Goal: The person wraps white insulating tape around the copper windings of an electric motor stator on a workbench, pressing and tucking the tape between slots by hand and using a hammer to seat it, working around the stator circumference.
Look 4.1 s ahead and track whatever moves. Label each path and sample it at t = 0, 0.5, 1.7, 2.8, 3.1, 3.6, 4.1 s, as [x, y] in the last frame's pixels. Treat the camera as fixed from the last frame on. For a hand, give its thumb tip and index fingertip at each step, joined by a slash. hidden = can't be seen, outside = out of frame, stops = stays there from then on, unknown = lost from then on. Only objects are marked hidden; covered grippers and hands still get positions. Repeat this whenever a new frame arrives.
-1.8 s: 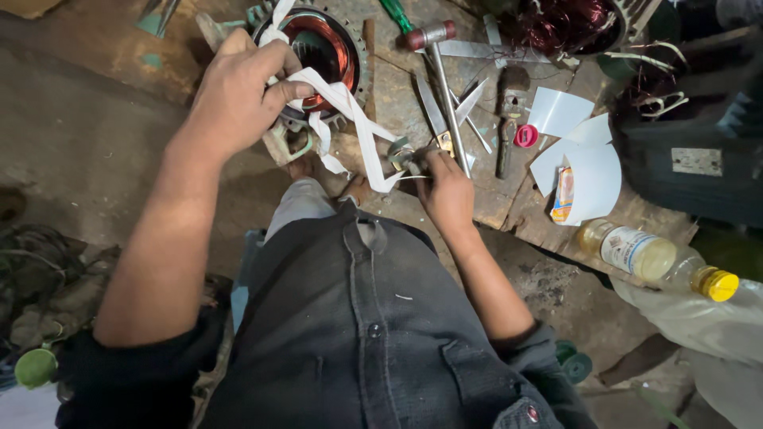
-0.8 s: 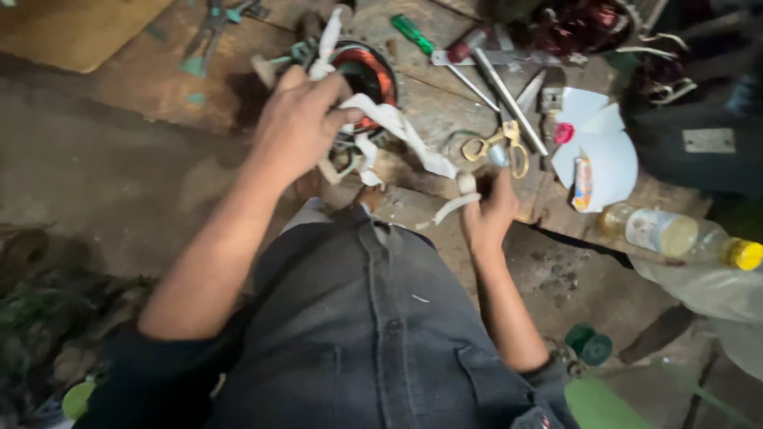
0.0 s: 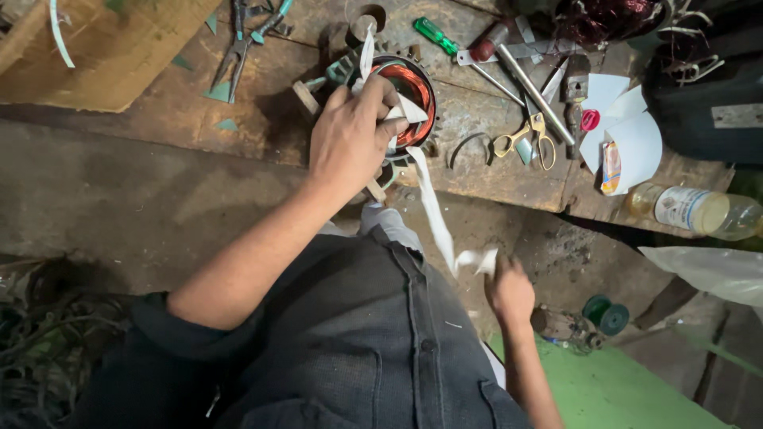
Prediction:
white insulating tape strip: [435, 214] [418, 274] [399, 211] [370, 167] [371, 169] [375, 176] [377, 180]
red-headed hammer with metal handle: [517, 74] [517, 74] [517, 74] [475, 192] [456, 188] [468, 87] [446, 85]
thin white wire threading needle: [461, 264] [534, 350] [548, 234] [489, 267] [468, 252] [483, 207] [503, 149]
left hand: [406, 120]/[390, 98] [409, 123]/[395, 100] [337, 160]/[353, 166] [360, 139]/[356, 156] [358, 144]/[360, 156] [359, 152]/[361, 158] [361, 158]/[356, 166]
right hand: [487, 265]/[496, 252] [438, 304]/[435, 292] [498, 170]/[483, 156] [473, 195]/[450, 178] [480, 186]/[449, 166] [488, 160]/[465, 118] [490, 135]/[428, 86]

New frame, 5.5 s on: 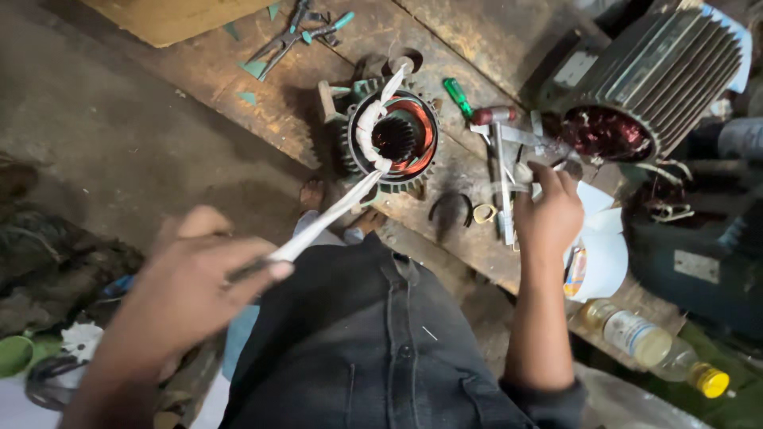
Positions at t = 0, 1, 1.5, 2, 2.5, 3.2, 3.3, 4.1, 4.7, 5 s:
white insulating tape strip: [328, 217] [433, 288] [438, 261] [386, 257] [445, 272] [405, 298] [408, 294] [420, 291] [416, 302] [442, 272]
thin white wire threading needle: [560, 157] [567, 351] [442, 286] [458, 265] [425, 362] [504, 277] [521, 265] [568, 293] [618, 304] [532, 280]
left hand: [285, 276]/[274, 253] [372, 302]/[370, 282] [386, 243]/[389, 233] [389, 236]/[382, 248] [433, 287]/[438, 271] [431, 281]/[430, 273] [433, 271]/[437, 266] [489, 261]/[487, 256] [452, 287]/[468, 262] [414, 271]/[412, 265]
right hand: [521, 181]/[527, 154] [520, 294]/[507, 280] [495, 313]/[496, 284] [480, 317]/[487, 300] [438, 290]/[446, 295] [446, 282]/[455, 274] [449, 283]/[449, 264] [503, 291]/[498, 258] [575, 287]/[561, 277] [549, 222]/[548, 216]

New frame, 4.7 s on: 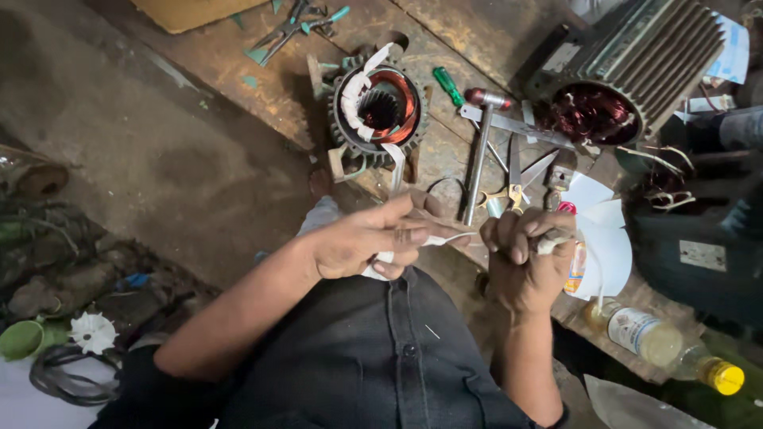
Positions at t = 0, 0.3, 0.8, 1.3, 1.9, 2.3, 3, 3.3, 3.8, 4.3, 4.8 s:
white insulating tape strip: [387, 256] [420, 236] [389, 176] [379, 153] [409, 131] [370, 131] stops
thin white wire threading needle: [593, 256] [509, 240] [411, 220] [416, 182] [409, 113] [392, 104] [374, 99] [407, 83] [410, 84] [426, 52] [421, 50]
left hand: [421, 237]/[441, 219] [392, 235]/[391, 231] [359, 162]/[364, 147] [364, 140]/[374, 130] [377, 143]/[376, 134] [378, 133]/[372, 134] [379, 144]/[376, 136] [379, 139]/[375, 135] [379, 142]/[377, 138] stops
right hand: [548, 240]/[536, 235] [526, 184]/[526, 181] [376, 191]/[383, 186] [440, 180]/[452, 149] [468, 125]/[447, 94] [441, 119]/[411, 88] [409, 101]/[381, 90] [409, 100]/[385, 89] [410, 92]/[389, 91] [400, 105]/[379, 99] [398, 98]/[377, 93]

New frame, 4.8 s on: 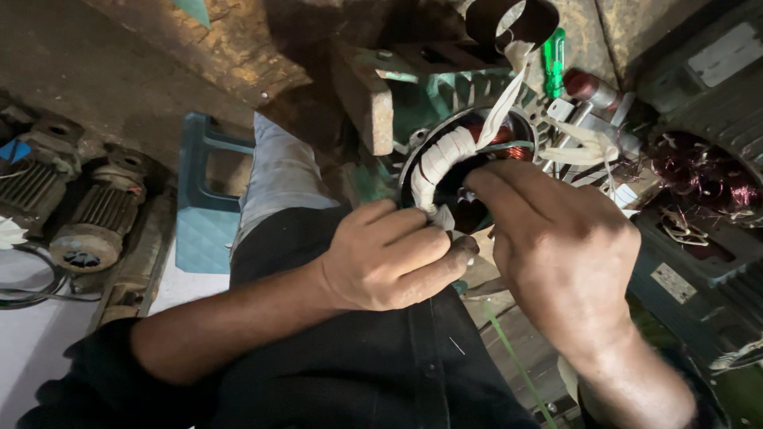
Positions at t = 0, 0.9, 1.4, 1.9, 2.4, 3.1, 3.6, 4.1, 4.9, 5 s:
small motor stator with copper windings: [467, 167] [467, 167] [467, 167] [467, 167] [467, 167] [461, 173] [463, 183] [455, 169] [463, 190] [464, 186]
white insulating tape strip: [444, 219] [450, 250] [446, 253] [451, 262] [497, 258] [496, 241] [481, 233] [468, 279] [451, 264] [458, 256]
thin white wire threading needle: [602, 167] [609, 220] [569, 201] [560, 204] [549, 209] [416, 310] hidden hidden hidden hidden
left hand: [453, 253]/[463, 252] [441, 253]/[446, 245] [426, 225]/[439, 239] [441, 232]/[460, 239] [469, 236]/[487, 229] [466, 225]/[482, 223] [468, 232]/[493, 226] [469, 217]/[493, 192] [480, 250]/[514, 226] [474, 243]/[509, 222]
right hand: [514, 202]/[481, 178] [475, 184]/[471, 180] [466, 181]/[471, 178] [485, 241]/[480, 225] [515, 275]/[522, 248] [451, 313]/[446, 297] [456, 264]/[436, 244] [469, 331]/[492, 308] [435, 256]/[434, 231] [441, 273]/[428, 258]

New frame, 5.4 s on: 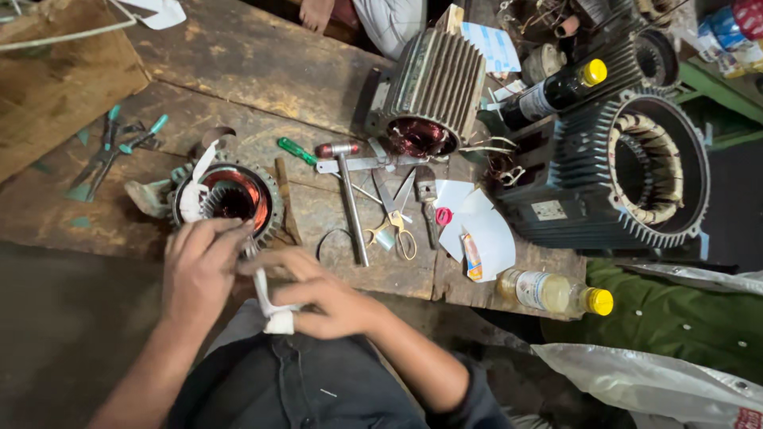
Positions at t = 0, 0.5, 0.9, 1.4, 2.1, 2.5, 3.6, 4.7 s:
small motor stator with copper windings: [224, 205] [224, 204] [225, 206] [222, 204] [233, 206] [230, 206] [232, 204] [244, 209]
white insulating tape strip: [262, 290] [255, 253] [258, 253] [256, 251] [241, 307] [268, 275] [252, 255] [255, 262]
red-headed hammer with metal handle: [347, 185] [347, 185] [347, 185] [347, 185] [347, 185] [347, 185] [325, 233] [315, 185]
left hand: [238, 246]/[251, 222] [241, 244]/[248, 223] [246, 230]/[246, 216] [254, 253]/[247, 219] [237, 250]/[245, 219] [254, 272]/[261, 263] [242, 245]/[248, 272] [251, 252]/[254, 276]
right hand: [278, 321]/[273, 310] [263, 319]/[243, 307] [252, 321]/[239, 309] [255, 308]/[246, 300] [271, 339]/[254, 327] [280, 330]/[289, 338] [342, 269]/[304, 237] [326, 230]/[312, 202]

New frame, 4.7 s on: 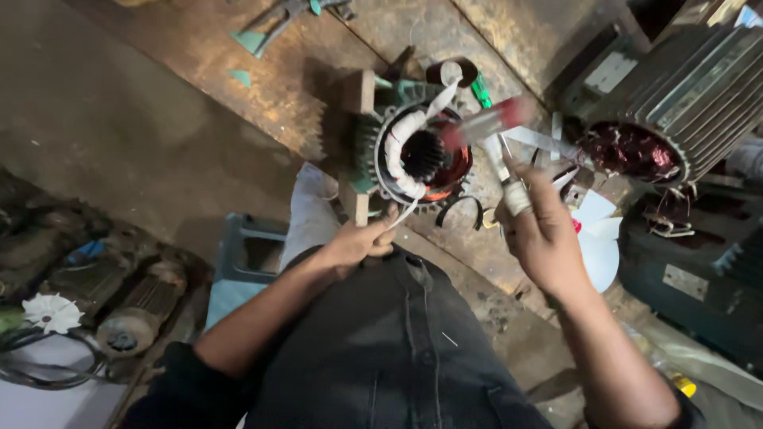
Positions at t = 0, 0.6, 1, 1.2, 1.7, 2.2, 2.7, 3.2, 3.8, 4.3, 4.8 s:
small motor stator with copper windings: [423, 155] [421, 155] [420, 156] [415, 141] stops
white insulating tape strip: [405, 213] [404, 217] [397, 217] [377, 192] [373, 180] [387, 216] [403, 273] [402, 247] [391, 240] [390, 237] [422, 213]
red-headed hammer with metal handle: [497, 157] [472, 175] [466, 188] [545, 172] [504, 173] stops
left hand: [406, 202]/[397, 226] [402, 205]/[392, 233] [392, 205]/[387, 236] [376, 184]/[363, 218] [385, 161]/[374, 193] [389, 245]/[397, 242] [387, 250]/[401, 240] [372, 250]/[394, 240] [365, 210]/[382, 197] [371, 214]/[394, 200] [389, 192]/[403, 178]
right hand: [492, 217]/[490, 178] [500, 211]/[484, 164] [495, 226]/[485, 179] [532, 206]/[547, 163] [587, 178]/[626, 133] [450, 191]/[447, 164] [405, 323]/[396, 308] [400, 240]/[409, 225] [398, 235]/[407, 224] [397, 226]/[404, 217] [428, 204]/[438, 201]

